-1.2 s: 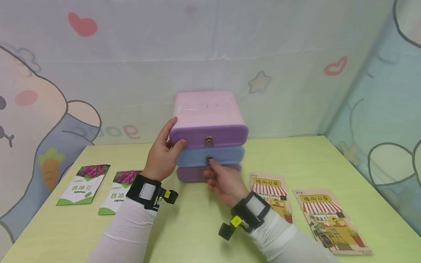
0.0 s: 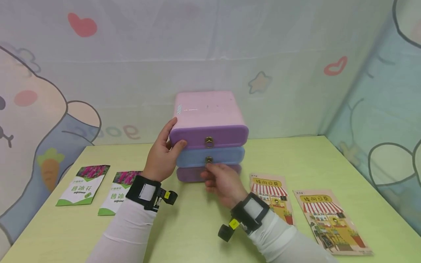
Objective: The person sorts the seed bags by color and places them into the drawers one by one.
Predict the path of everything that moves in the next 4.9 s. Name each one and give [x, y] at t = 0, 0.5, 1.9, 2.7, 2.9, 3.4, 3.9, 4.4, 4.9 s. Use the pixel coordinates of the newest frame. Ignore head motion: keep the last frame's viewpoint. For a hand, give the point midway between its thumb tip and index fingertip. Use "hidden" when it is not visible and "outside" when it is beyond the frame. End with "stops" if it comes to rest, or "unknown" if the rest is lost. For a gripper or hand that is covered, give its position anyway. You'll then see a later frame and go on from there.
blue drawer with brass ring pull: [210, 156] [210, 156] [210, 162] [211, 167] [211, 168] [211, 170] [212, 172] stops
right hand: [212, 165] [213, 165] [214, 172] [218, 181] [220, 183] [224, 187] [225, 191] [226, 195] [227, 198]

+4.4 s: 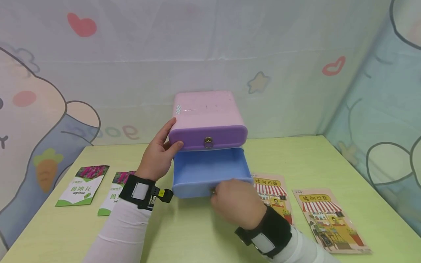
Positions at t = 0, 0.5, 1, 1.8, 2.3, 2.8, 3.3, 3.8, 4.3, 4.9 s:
right hand: [226, 195] [227, 197] [227, 201] [229, 210] [240, 195] [269, 163] [270, 164] [273, 186] [269, 194] [266, 198]

